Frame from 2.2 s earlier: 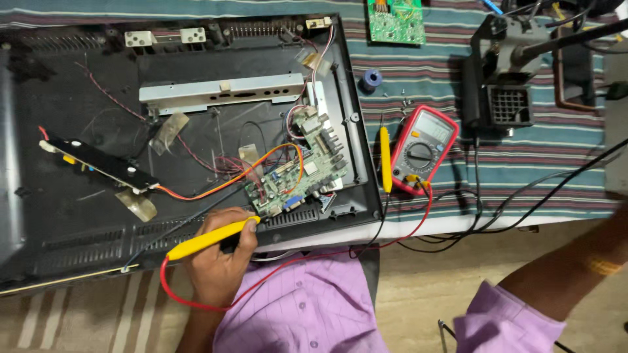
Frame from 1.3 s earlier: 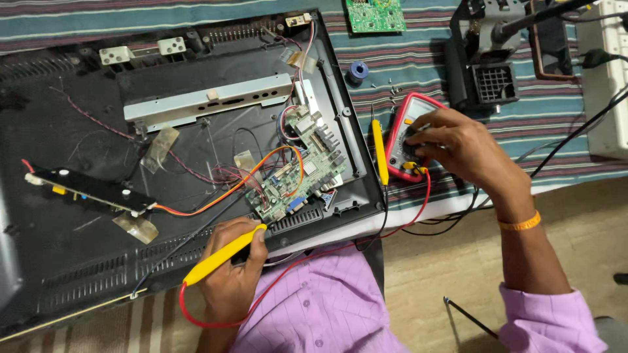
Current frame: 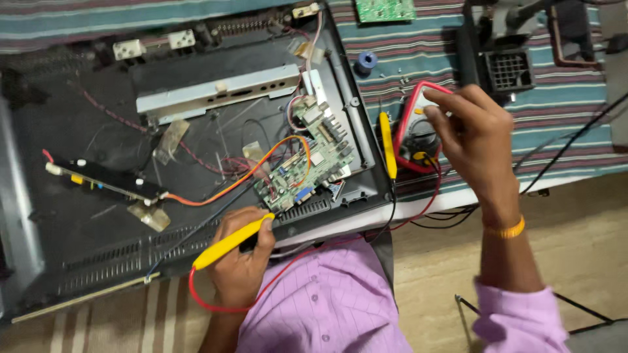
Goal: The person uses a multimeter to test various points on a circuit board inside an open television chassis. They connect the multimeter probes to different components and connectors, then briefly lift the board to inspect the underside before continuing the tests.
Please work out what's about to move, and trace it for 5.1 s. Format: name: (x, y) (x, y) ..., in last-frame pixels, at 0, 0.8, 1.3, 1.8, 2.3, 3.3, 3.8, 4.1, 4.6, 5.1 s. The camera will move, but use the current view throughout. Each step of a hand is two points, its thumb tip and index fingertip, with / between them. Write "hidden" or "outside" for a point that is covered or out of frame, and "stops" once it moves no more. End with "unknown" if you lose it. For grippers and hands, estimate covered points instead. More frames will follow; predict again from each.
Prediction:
yellow probe with red lead: (233, 242) (243, 233) (234, 239) (224, 245) (246, 215) (259, 206) (254, 193) (245, 188) (239, 197) (233, 196)
yellow probe with black lead: (388, 145) (420, 186) (330, 246) (331, 240) (330, 230) (327, 229) (324, 228) (325, 227) (322, 219) (321, 212)
left hand: (268, 224)/(261, 216) (273, 219)/(264, 213) (266, 219)/(259, 214) (263, 220)/(253, 210) (270, 197)/(256, 190) (276, 193)/(264, 186) (273, 184)/(263, 181) (269, 179)/(258, 178) (266, 184)/(259, 180) (263, 184)/(257, 179)
right hand: (417, 121)/(417, 105) (421, 189)/(432, 180) (325, 247)/(323, 237) (335, 243)/(332, 227) (304, 212)/(309, 209) (302, 205)/(307, 206) (302, 205)/(306, 204) (301, 204)/(306, 203) (298, 203)/(304, 196) (298, 198)/(305, 191)

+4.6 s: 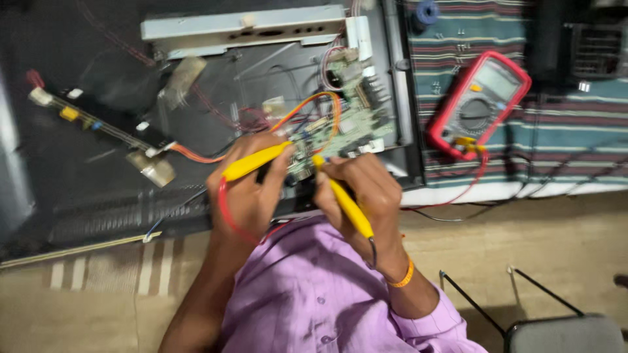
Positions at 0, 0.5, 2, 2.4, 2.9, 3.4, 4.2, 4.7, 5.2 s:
yellow probe with red lead: (256, 161) (249, 158) (255, 158) (254, 155) (256, 173) stops
yellow probe with black lead: (344, 197) (346, 189) (348, 190) (365, 208) (400, 206) stops
right hand: (322, 176)/(330, 170) (323, 171)/(332, 164) (323, 172)/(332, 166) (338, 177)/(347, 174) (383, 178)/(391, 180) stops

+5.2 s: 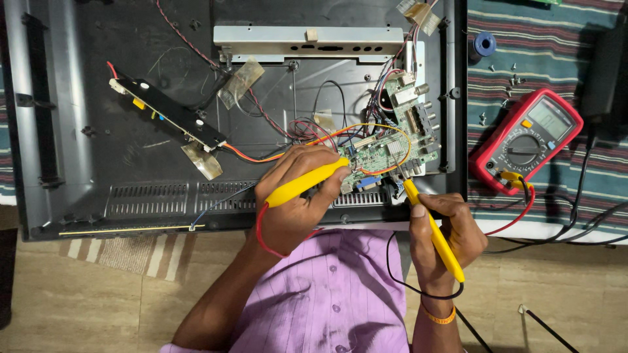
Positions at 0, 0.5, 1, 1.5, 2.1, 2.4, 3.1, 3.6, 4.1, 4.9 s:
yellow probe with red lead: (307, 181) (319, 183) (321, 180) (319, 178) (312, 180) (313, 179) (318, 179) (318, 180) (314, 180) (313, 179)
yellow probe with black lead: (434, 230) (449, 221) (445, 204) (442, 199) (435, 195) (434, 194) (443, 195) (441, 196) (437, 195) (441, 199)
right hand: (420, 203)/(427, 200) (402, 188)/(407, 178) (399, 179)/(405, 174) (396, 179)/(400, 172) (391, 178)/(396, 173) (390, 175)/(397, 171) (396, 175)/(401, 173) stops

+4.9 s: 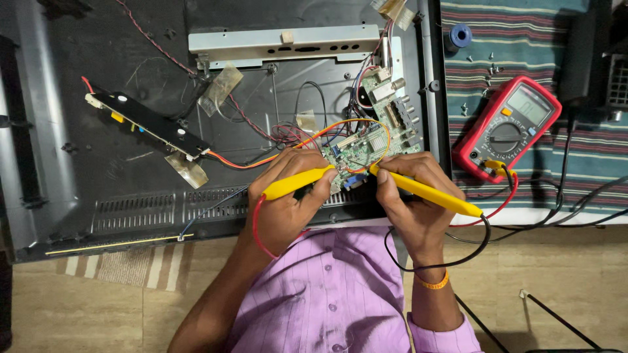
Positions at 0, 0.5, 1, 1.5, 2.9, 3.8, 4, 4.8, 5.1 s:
yellow probe with red lead: (297, 181) (303, 181) (306, 184) (300, 184) (287, 196) (289, 197) (290, 178) (305, 130) (296, 124)
yellow probe with black lead: (427, 192) (424, 192) (421, 191) (418, 191) (461, 192) (461, 197) (460, 199) (453, 192) (456, 185)
left hand: (331, 174)/(325, 166) (333, 175)/(326, 166) (335, 175)/(328, 166) (332, 174)/(327, 164) (325, 176)/(315, 170) (328, 176)/(318, 167) (323, 173)/(315, 157) (335, 133)/(327, 134) (325, 125)/(321, 129)
right hand: (382, 171)/(386, 166) (380, 170)/(386, 166) (378, 170)/(382, 168) (378, 172)/(380, 170) (416, 164)/(416, 169) (417, 166)/(416, 178) (415, 167)/(414, 179) (413, 165)/(412, 173) (416, 162)/(414, 170)

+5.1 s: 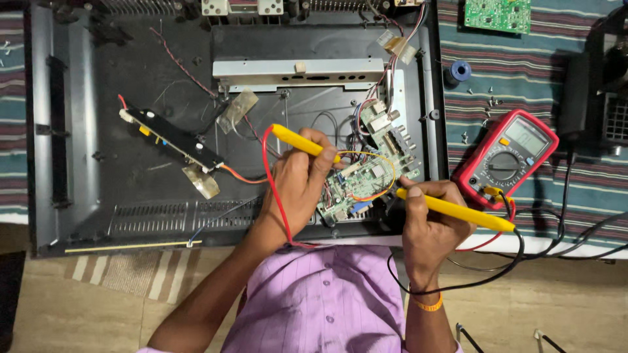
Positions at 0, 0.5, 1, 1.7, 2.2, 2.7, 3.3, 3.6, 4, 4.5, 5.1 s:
yellow probe with red lead: (304, 144) (317, 152) (255, 219) (263, 157) (275, 147) (277, 155) (280, 161) (279, 160) (280, 160) (279, 161) (293, 162)
yellow probe with black lead: (455, 210) (447, 219) (429, 195) (442, 92) (441, 92) (442, 95) (441, 100) (438, 100) (440, 97) (436, 96) (444, 97)
green TV main circuit board with ports: (368, 178) (368, 178) (365, 178) (345, 105) (358, 118) (359, 119) (362, 122) (361, 122) (358, 111) stops
left hand: (331, 146)/(327, 150) (337, 152)/(328, 148) (286, 182)/(293, 174) (288, 143)/(274, 121) (302, 141)/(301, 146) (308, 145)/(306, 148) (310, 147)/(309, 154) (310, 147)/(309, 150) (313, 147)/(308, 127) (313, 149)/(308, 126) (323, 154)/(297, 116)
right hand: (417, 185)/(415, 193) (426, 188)/(431, 179) (407, 194)/(413, 179) (402, 70)/(412, 69) (402, 79)/(409, 75) (404, 79)/(415, 77) (402, 79)/(406, 79) (400, 80)/(405, 78) (404, 77)/(410, 82) (401, 76)/(408, 82) (407, 74)/(413, 83)

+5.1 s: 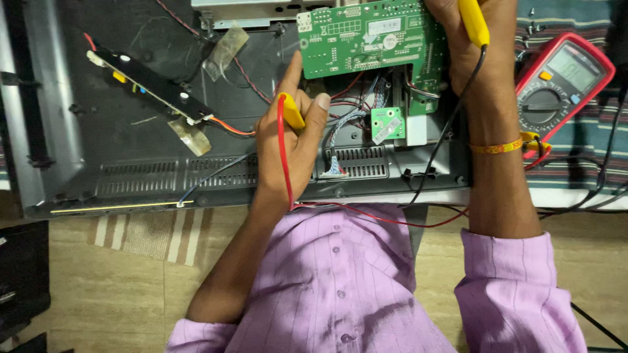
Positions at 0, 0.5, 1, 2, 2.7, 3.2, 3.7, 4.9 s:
yellow probe with red lead: (291, 111) (292, 112) (294, 112) (290, 110) (289, 108) (252, 114) (223, 181) (265, 154)
yellow probe with black lead: (473, 20) (472, 23) (471, 23) (473, 23) (479, 16) (505, 61) (458, 207) (435, 200)
green TV main circuit board with ports: (369, 40) (368, 40) (368, 40) (367, 41) (369, 38) (381, 54) (359, 158) (368, 146)
left hand: (325, 100)/(294, 55) (327, 102)/(292, 55) (329, 103)/(294, 55) (328, 102)/(293, 54) (326, 100)/(293, 51) (302, 90)/(294, 65) (283, 156)/(287, 141) (299, 141)/(302, 133)
right hand: outside/(434, 5) outside/(431, 7) outside/(430, 4) outside/(432, 4) outside (438, 61)/(507, 22) (405, 202)/(454, 195) (401, 180)/(437, 185)

